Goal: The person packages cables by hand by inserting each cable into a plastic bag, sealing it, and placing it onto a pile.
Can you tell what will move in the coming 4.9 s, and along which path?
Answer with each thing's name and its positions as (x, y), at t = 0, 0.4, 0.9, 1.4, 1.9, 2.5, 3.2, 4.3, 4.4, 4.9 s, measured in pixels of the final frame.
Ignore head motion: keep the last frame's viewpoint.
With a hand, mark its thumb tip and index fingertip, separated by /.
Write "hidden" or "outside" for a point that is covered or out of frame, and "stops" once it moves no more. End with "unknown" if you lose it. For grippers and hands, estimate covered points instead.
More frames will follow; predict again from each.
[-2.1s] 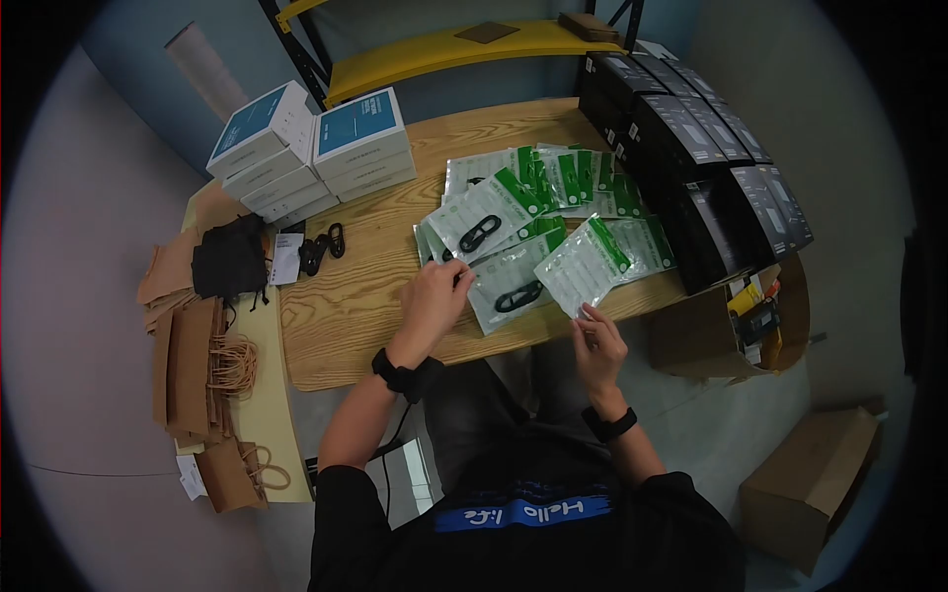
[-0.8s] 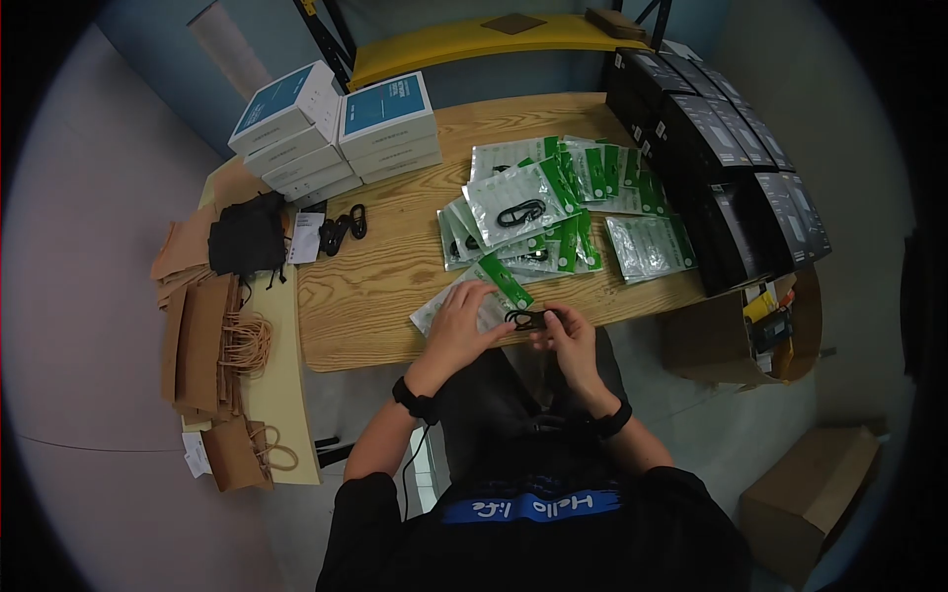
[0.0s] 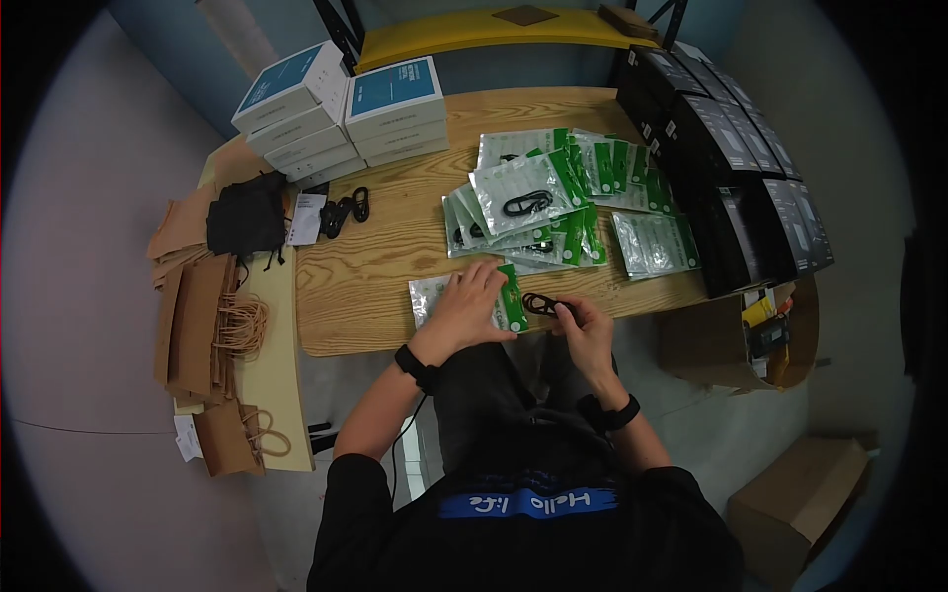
coiled black cable: (544, 305) (545, 301) (546, 304) (541, 307) (546, 303) (541, 308) (533, 301) (524, 306) (522, 303) (504, 301)
left hand: (510, 335)/(501, 281) (509, 334)/(508, 279) (509, 339)/(520, 282) (511, 339)/(522, 286) (510, 339)/(521, 285) (509, 342)/(517, 289) (509, 341)/(514, 284) (511, 331)/(508, 281) (509, 330)/(509, 282) (497, 342)/(493, 275)
right hand: (559, 307)/(556, 299) (560, 303)/(557, 295) (561, 306)/(560, 298) (557, 312)/(555, 304) (561, 308)/(560, 300) (555, 312)/(554, 304) (549, 300)/(546, 293) (529, 313)/(530, 302) (531, 301)/(533, 294) (524, 295)/(526, 294)

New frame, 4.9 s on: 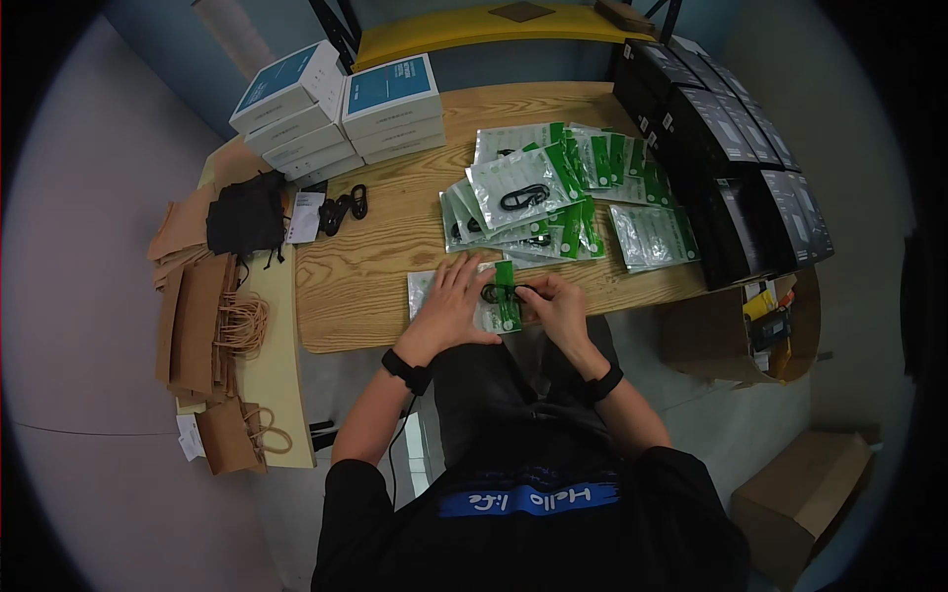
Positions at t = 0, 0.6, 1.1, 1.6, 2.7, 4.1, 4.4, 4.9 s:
clear plastic bag with green header: (464, 299) (464, 294) (471, 292) (500, 317) (502, 337) (537, 175) (524, 170) (524, 170)
coiled black cable: (502, 295) (493, 295) (491, 306) (501, 321) (499, 352) (542, 188) (525, 176) (525, 176)
coiled black cable: (341, 207) (341, 207) (341, 207) (341, 207) (341, 207) (341, 207) (341, 214) (405, 269)
left hand: (496, 336)/(491, 268) (497, 330)/(496, 269) (506, 327)/(499, 263) (507, 301)/(501, 285) (502, 328)/(505, 317) (351, 240)/(343, 223) (347, 242)/(346, 232) (389, 285)/(388, 280)
right hand: (523, 289)/(525, 288) (499, 298)/(504, 294) (508, 297)/(511, 303) (531, 305)/(536, 284) (516, 331)/(519, 330) (596, 198)/(586, 191) (605, 232)/(617, 211) (642, 266)/(647, 266)

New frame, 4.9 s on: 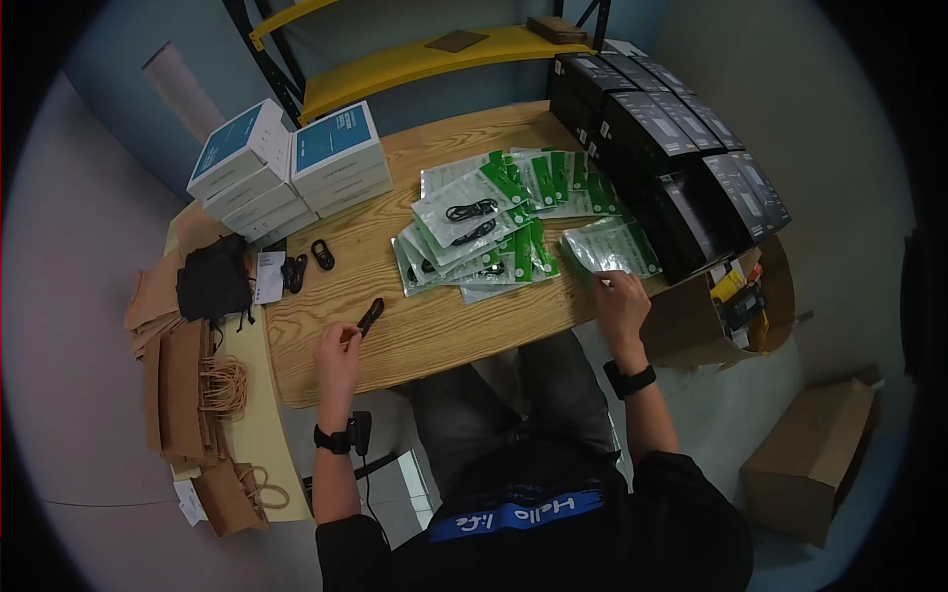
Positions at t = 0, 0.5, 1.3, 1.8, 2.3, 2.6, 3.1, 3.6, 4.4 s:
clear plastic bag with green header: (610, 249) (492, 320) (438, 337) (435, 340) (436, 341) (436, 341) (437, 338) (442, 336) (463, 347)
coiled black cable: (369, 317) (378, 339) (515, 327) (506, 341) (507, 329) (499, 330) (480, 332) (468, 340) (464, 356)
left hand: (356, 334)/(355, 330) (360, 359)/(349, 359) (488, 363)/(470, 309) (488, 365)/(469, 301) (489, 364)/(467, 306) (488, 363)/(467, 307) (490, 356)/(469, 307) (475, 363)/(455, 303) (469, 339)/(436, 295)
right hand: (597, 277)/(602, 275) (484, 372)/(475, 366) (518, 325)/(517, 321) (507, 337)/(507, 333) (510, 327)/(508, 320) (499, 324)/(496, 320) (482, 326)/(484, 325) (488, 340)/(501, 337) (494, 334)/(498, 327)

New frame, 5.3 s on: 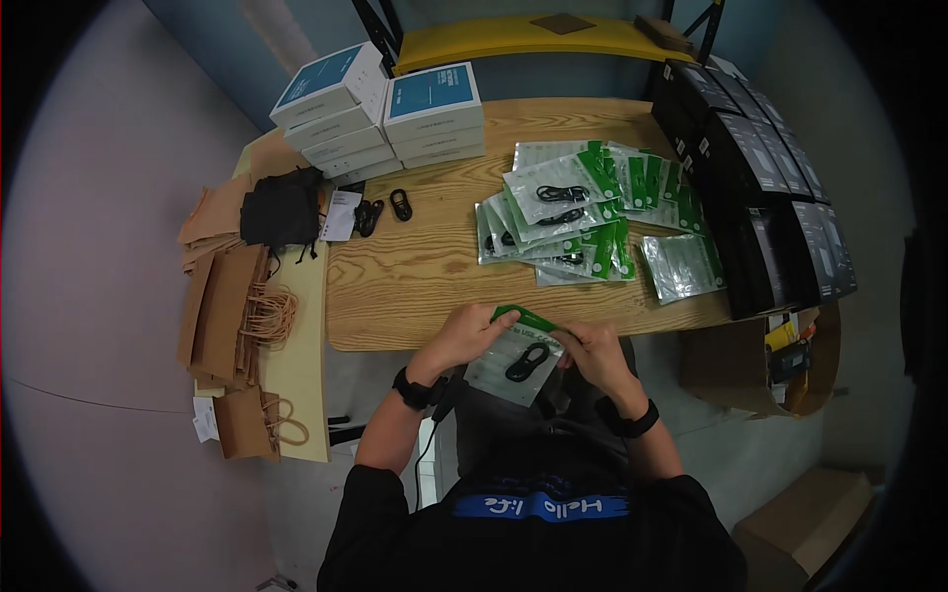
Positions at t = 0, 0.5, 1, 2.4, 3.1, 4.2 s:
clear plastic bag with green header: (517, 355) (568, 234) (579, 183) stops
coiled black cable: (527, 361) (571, 251) (580, 192) stops
clear plastic bag with green header: (683, 266) (683, 266) (687, 265) (523, 306) (521, 309) (521, 313)
coiled black cable: (400, 204) (400, 204) (421, 233) (577, 319) (593, 309) (579, 307)
left hand: (516, 314)/(502, 325) (451, 237)/(440, 219) (432, 259)/(424, 246) (548, 346)/(545, 313) (559, 346)/(550, 293) (556, 348)/(548, 305)
right hand: (554, 338)/(550, 335) (629, 240)/(612, 243) (654, 293)/(665, 281) (586, 314)/(582, 304) (606, 309)/(599, 294) (594, 297)/(584, 290)

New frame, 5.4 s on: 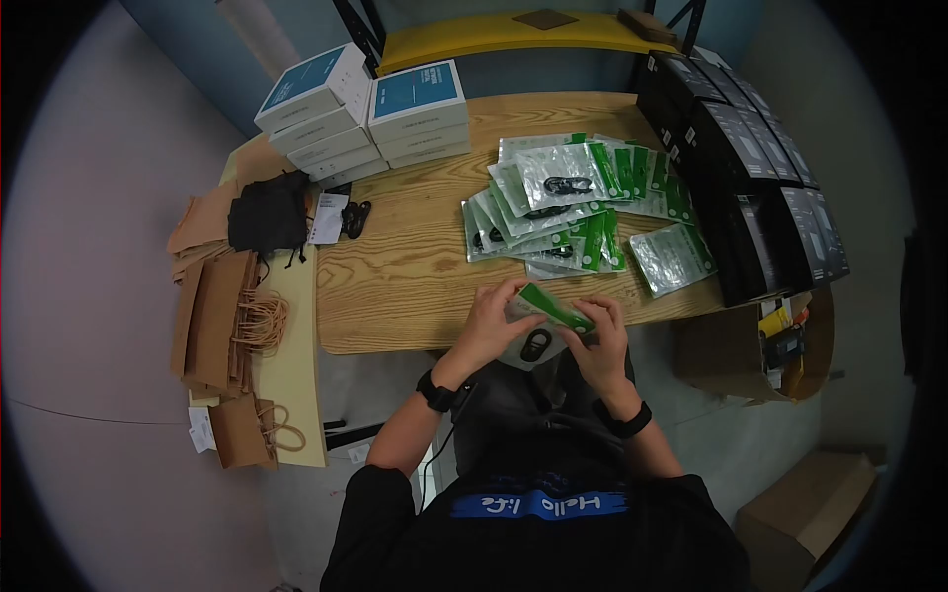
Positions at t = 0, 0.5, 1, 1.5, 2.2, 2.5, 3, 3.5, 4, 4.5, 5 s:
clear plastic bag with green header: (544, 326) (531, 348) (531, 353) (526, 343) (582, 164) stops
coiled black cable: (536, 345) (529, 367) (532, 369) (532, 363) (586, 171) stops
clear plastic bag with green header: (673, 259) (673, 259) (673, 259) (673, 259) (673, 259) (676, 257) (656, 259) (514, 290) (516, 292) (515, 304) (513, 308)
coiled black cable: (360, 218) (360, 218) (360, 218) (360, 218) (362, 227) (390, 236) (456, 287) (514, 316) (609, 307) (598, 302) (584, 305)
left hand: (545, 326)/(530, 281) (540, 331)/(539, 324) (535, 323)/(533, 327) (488, 292)/(505, 292) (360, 244)/(358, 235) (388, 262)/(390, 259) (448, 315)/(452, 310) (495, 350)/(501, 343) (546, 315)/(529, 283) (545, 343)/(532, 282) (552, 347)/(545, 289)
right hand: (567, 320)/(577, 304) (551, 337)/(551, 337) (555, 333)/(556, 341) (564, 323)/(553, 331) (642, 214)/(658, 198) (644, 295)/(657, 280) (650, 295)/(652, 298) (515, 332)/(519, 316) (614, 305)/(609, 300) (609, 302)/(602, 289) (593, 305)/(592, 289)

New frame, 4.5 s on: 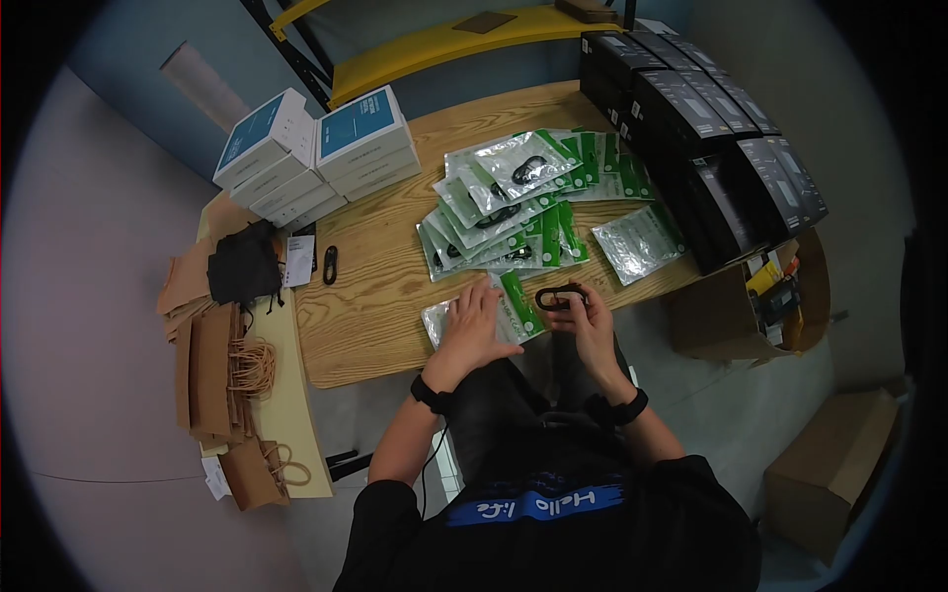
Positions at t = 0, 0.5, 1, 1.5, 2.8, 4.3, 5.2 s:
clear plastic bag with green header: (481, 314) (479, 319) (481, 318) (481, 319) (482, 336) (542, 258) (572, 159)
coiled black cable: (560, 297) (547, 303) (537, 303) (515, 316) (491, 347) (554, 274) (578, 172)
coiled black cable: (329, 265) (329, 265) (329, 265) (329, 265) (329, 265) (329, 265) (402, 314)
left hand: (518, 347)/(494, 289) (525, 349)/(508, 294) (524, 350)/(508, 299) (526, 347)/(510, 300) (506, 319)/(482, 279) (369, 287)/(357, 274) (409, 332)/(400, 325)
right hand: (574, 295)/(567, 283) (560, 301)/(557, 285) (541, 301)/(535, 292) (530, 310)/(528, 303) (531, 321)/(533, 304) (599, 258)/(591, 270) (610, 291)/(616, 281)

